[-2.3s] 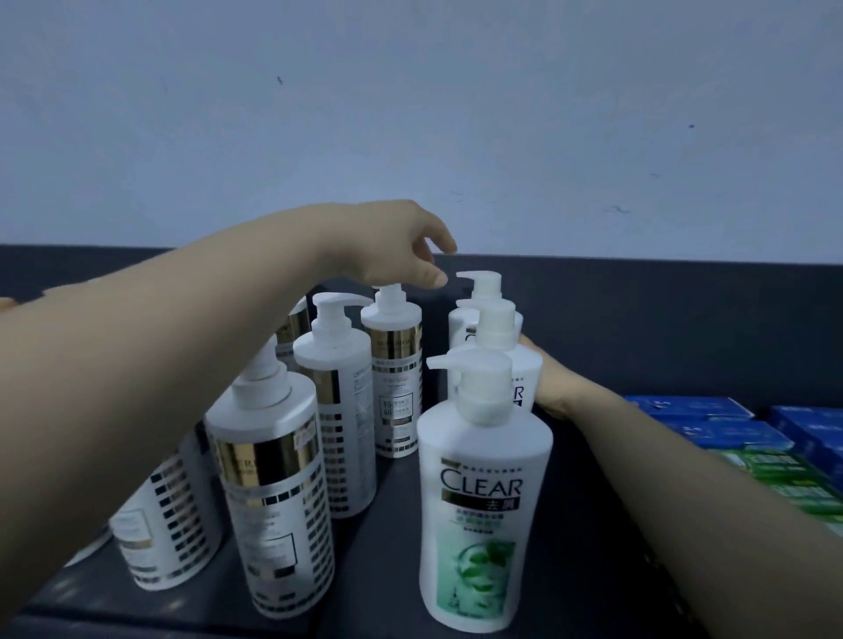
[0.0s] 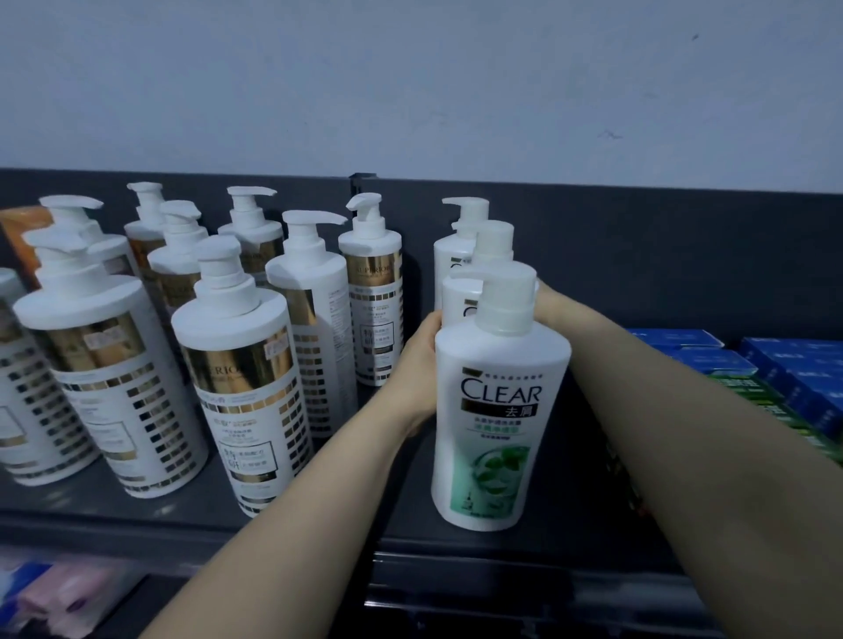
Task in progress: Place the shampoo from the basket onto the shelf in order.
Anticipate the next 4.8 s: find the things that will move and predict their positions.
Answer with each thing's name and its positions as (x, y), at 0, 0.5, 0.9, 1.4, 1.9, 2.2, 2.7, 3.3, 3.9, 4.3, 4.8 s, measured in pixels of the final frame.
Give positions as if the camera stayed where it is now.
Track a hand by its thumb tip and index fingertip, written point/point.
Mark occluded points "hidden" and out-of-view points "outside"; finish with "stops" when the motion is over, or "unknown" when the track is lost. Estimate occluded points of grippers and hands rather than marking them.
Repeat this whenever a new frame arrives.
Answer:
white Clear pump bottle: (464, 300) (465, 299) (459, 363) stops
white and gold pump bottle: (248, 395) (248, 395) (248, 395) (248, 395) (247, 398) (271, 397) (321, 395) (322, 395) (321, 395) (327, 400) (328, 398)
white and gold pump bottle: (316, 336) (316, 336) (316, 336) (316, 336) (316, 336) (316, 336) (316, 336) (300, 293) (336, 279) stops
white and gold pump bottle: (374, 303) (374, 303) (374, 303) (374, 303) (374, 303) (374, 303) (374, 303) (374, 303) (374, 303) (363, 245) (345, 243)
left hand: (504, 357)/(465, 348) (497, 362)/(471, 344) (491, 416)/(458, 354) (506, 464)/(461, 355) (271, 418)/(160, 318) (286, 457)/(269, 374) (315, 466)/(305, 369) (314, 465)/(316, 385) (310, 460)/(312, 380) (312, 463)/(315, 392) (310, 463)/(317, 392)
right hand: (490, 288)/(498, 288) (483, 288)/(490, 284) (565, 305)/(553, 276) (542, 414)/(557, 313) (196, 272)/(191, 180) (193, 287)/(211, 250) (268, 166)/(276, 143) (300, 234)/(302, 237) (320, 206)/(324, 203) (340, 202)/(354, 203) (355, 202)/(366, 205)

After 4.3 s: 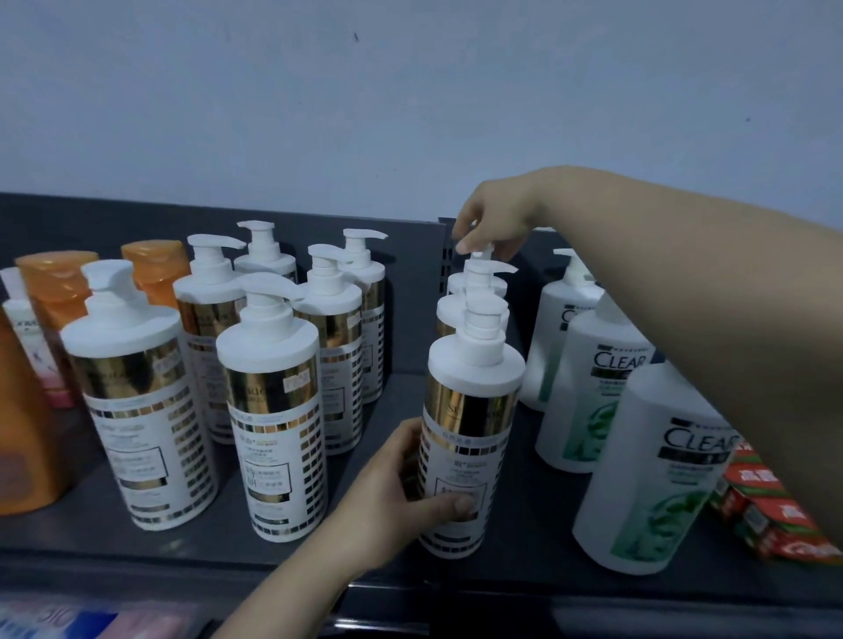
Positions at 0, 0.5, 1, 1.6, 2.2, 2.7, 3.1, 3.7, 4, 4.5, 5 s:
white and gold pump bottle: (461, 287) (450, 286) (449, 286) (428, 314) (428, 314) (428, 314) (428, 314) (428, 314) (428, 314) (428, 314) hidden
white and gold pump bottle: (277, 424) (277, 424) (277, 424) (277, 424) (289, 423) (333, 422) (338, 425) (342, 427) (350, 428) (330, 429) (323, 444)
white and gold pump bottle: (335, 362) (335, 362) (335, 362) (335, 362) (335, 362) (335, 362) (305, 315) (321, 313) stops
white and gold pump bottle: (367, 323) (367, 323) (367, 323) (367, 323) (367, 323) (367, 323) (367, 323) (367, 323) (320, 279) (303, 308) (303, 308)
left hand: (477, 506)/(454, 433) (476, 505)/(452, 432) (476, 509)/(453, 434) (438, 478)/(391, 382) (307, 483)/(285, 412) (338, 495)/(313, 403) (332, 496)/(317, 425) (337, 497)/(319, 423) (331, 504)/(315, 421) (313, 503)/(281, 409) (164, 483)/(150, 388)
right hand: (458, 249)/(463, 249) (469, 250)/(477, 253) (465, 241)/(472, 244) (424, 198)/(447, 191) (243, 291)/(267, 297) (292, 234)/(300, 221) (326, 263)/(333, 257) (327, 203)/(331, 193) (356, 243)/(360, 237) (343, 239)/(338, 207) (66, 257)/(123, 275)

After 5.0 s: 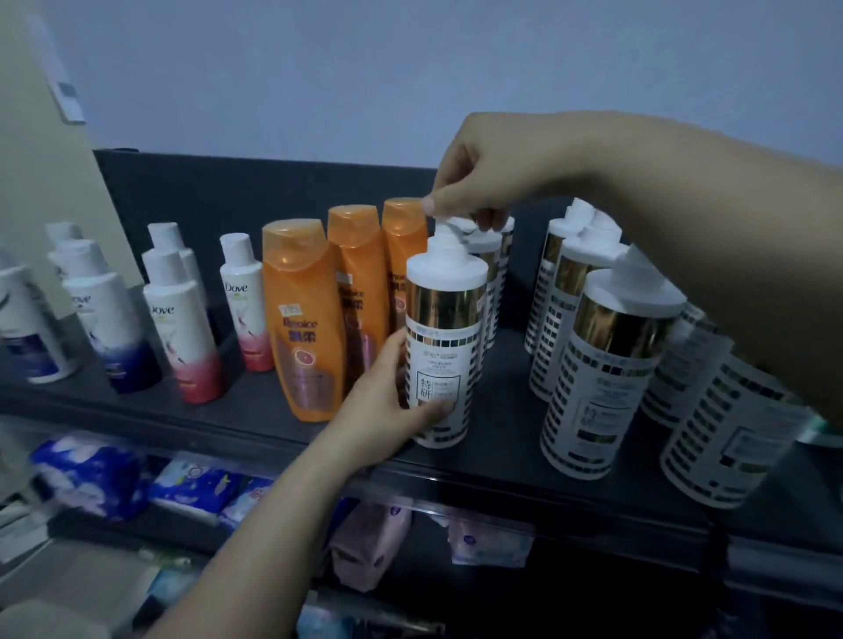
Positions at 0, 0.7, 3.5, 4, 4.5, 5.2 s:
white and gold pump bottle: (443, 345) (472, 352) (455, 353) stops
white and gold pump bottle: (487, 264) (455, 244) (436, 294) stops
orange Rejoice shampoo bottle: (306, 323) (306, 323) (332, 333) (330, 350) stops
orange Rejoice shampoo bottle: (361, 290) (361, 290) hidden (333, 238) (340, 243) (318, 318)
left hand: (455, 407)/(427, 326) (476, 416)/(463, 333) (334, 348)/(329, 307) (346, 298)/(342, 253) (342, 300)/(352, 278) (308, 274)/(314, 253)
right hand: (418, 203)/(443, 221) (462, 184)/(457, 163) unknown

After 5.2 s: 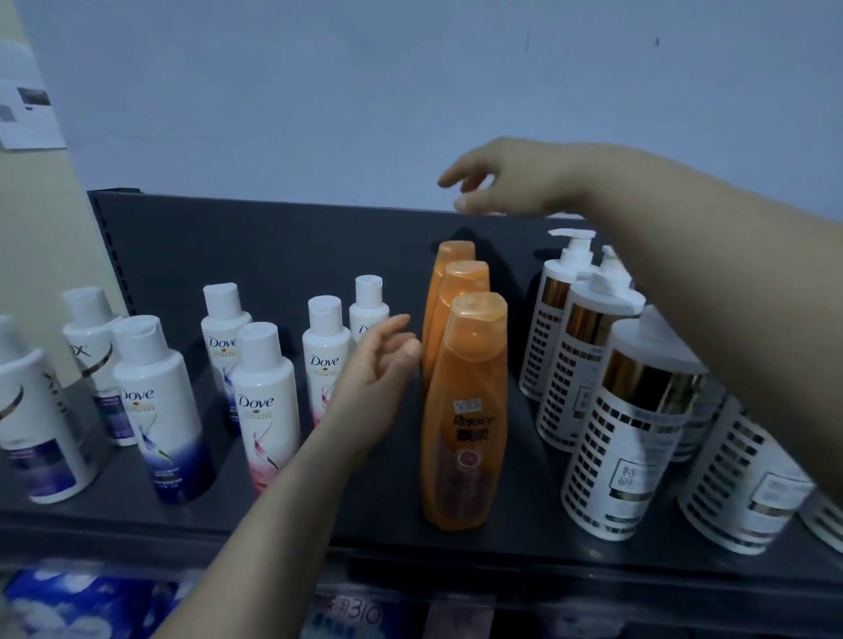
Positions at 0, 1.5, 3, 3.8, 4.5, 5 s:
white and pink Dove bottle: (266, 408) (299, 408) (313, 413) (311, 427) stops
white and pink Dove bottle: (325, 358) (335, 375) (331, 348) stops
white and pink Dove bottle: (369, 310) (369, 310) (356, 303) (350, 307) stops
white and blue Dove bottle: (161, 411) (161, 411) (161, 411) (161, 411) (195, 404) (201, 414)
white and blue Dove bottle: (225, 345) (225, 345) (225, 345) (221, 359) (244, 353) (242, 344)
white and purple Lux bottle: (99, 365) (99, 365) (99, 365) (99, 365) (99, 365) (84, 373)
left hand: (419, 342)/(413, 315) (312, 460)/(297, 417) (322, 468)/(303, 416) (168, 432)/(87, 374) (213, 451)/(185, 401) (53, 435)/outside
right hand: (450, 203)/(436, 180) (329, 324)/(318, 314) (351, 297)/(349, 292) (202, 300)/(194, 278) (227, 310)/(225, 314) (63, 302)/(45, 274)

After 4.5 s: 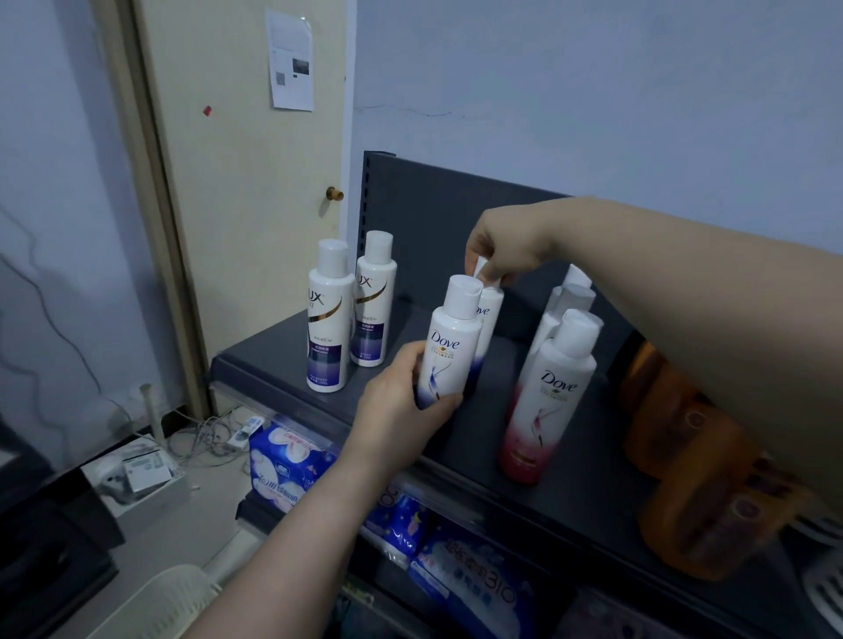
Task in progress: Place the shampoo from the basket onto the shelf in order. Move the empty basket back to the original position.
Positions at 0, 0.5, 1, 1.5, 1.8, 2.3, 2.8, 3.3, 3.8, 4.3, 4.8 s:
white and purple Lux bottle: (329, 318) (329, 318) (350, 322) (358, 323) (365, 325) (365, 325) (365, 325) (365, 325) hidden hidden hidden
white and purple Lux bottle: (373, 300) (369, 301) (389, 309) (392, 310) (421, 302) (421, 302) (421, 302) (421, 302) hidden hidden hidden
left hand: (456, 398)/(441, 348) (345, 343)/(292, 286) (353, 357)/(337, 308) (367, 360)/(339, 307) (361, 307)/(319, 249) (515, 311)/(485, 227) (841, 385)/(802, 256) outside unknown
right hand: (481, 279)/(475, 281) (372, 242)/(357, 216) (399, 258)/(390, 262) (391, 259)/(373, 233) (417, 216)/(407, 175) (632, 246)/(616, 188) outside outside unknown

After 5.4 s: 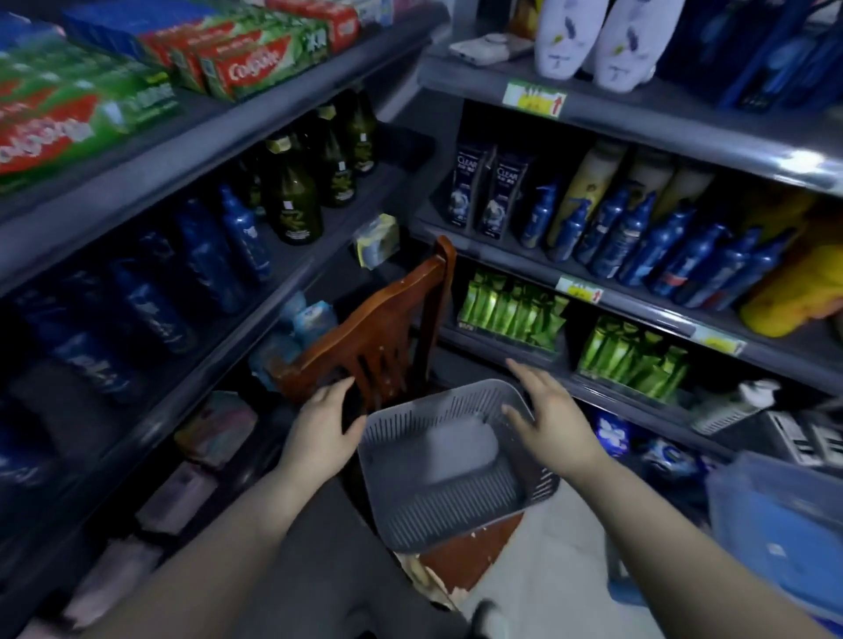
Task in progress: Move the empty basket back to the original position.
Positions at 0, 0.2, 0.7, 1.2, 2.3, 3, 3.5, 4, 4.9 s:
gray plastic basket: (452, 461) (452, 461) (452, 463) (452, 464) (498, 443) (771, 633) outside outside hidden
left hand: (364, 413)/(348, 374) (374, 434)/(355, 401) (379, 488)/(350, 459) (370, 483)/(357, 442) (387, 375)/(384, 342) (665, 463)/(670, 417) outside outside unknown
right hand: (501, 405)/(508, 357) (522, 415)/(525, 376) (531, 426)/(537, 403) (523, 413)/(516, 392) (665, 450)/(672, 420) outside unknown

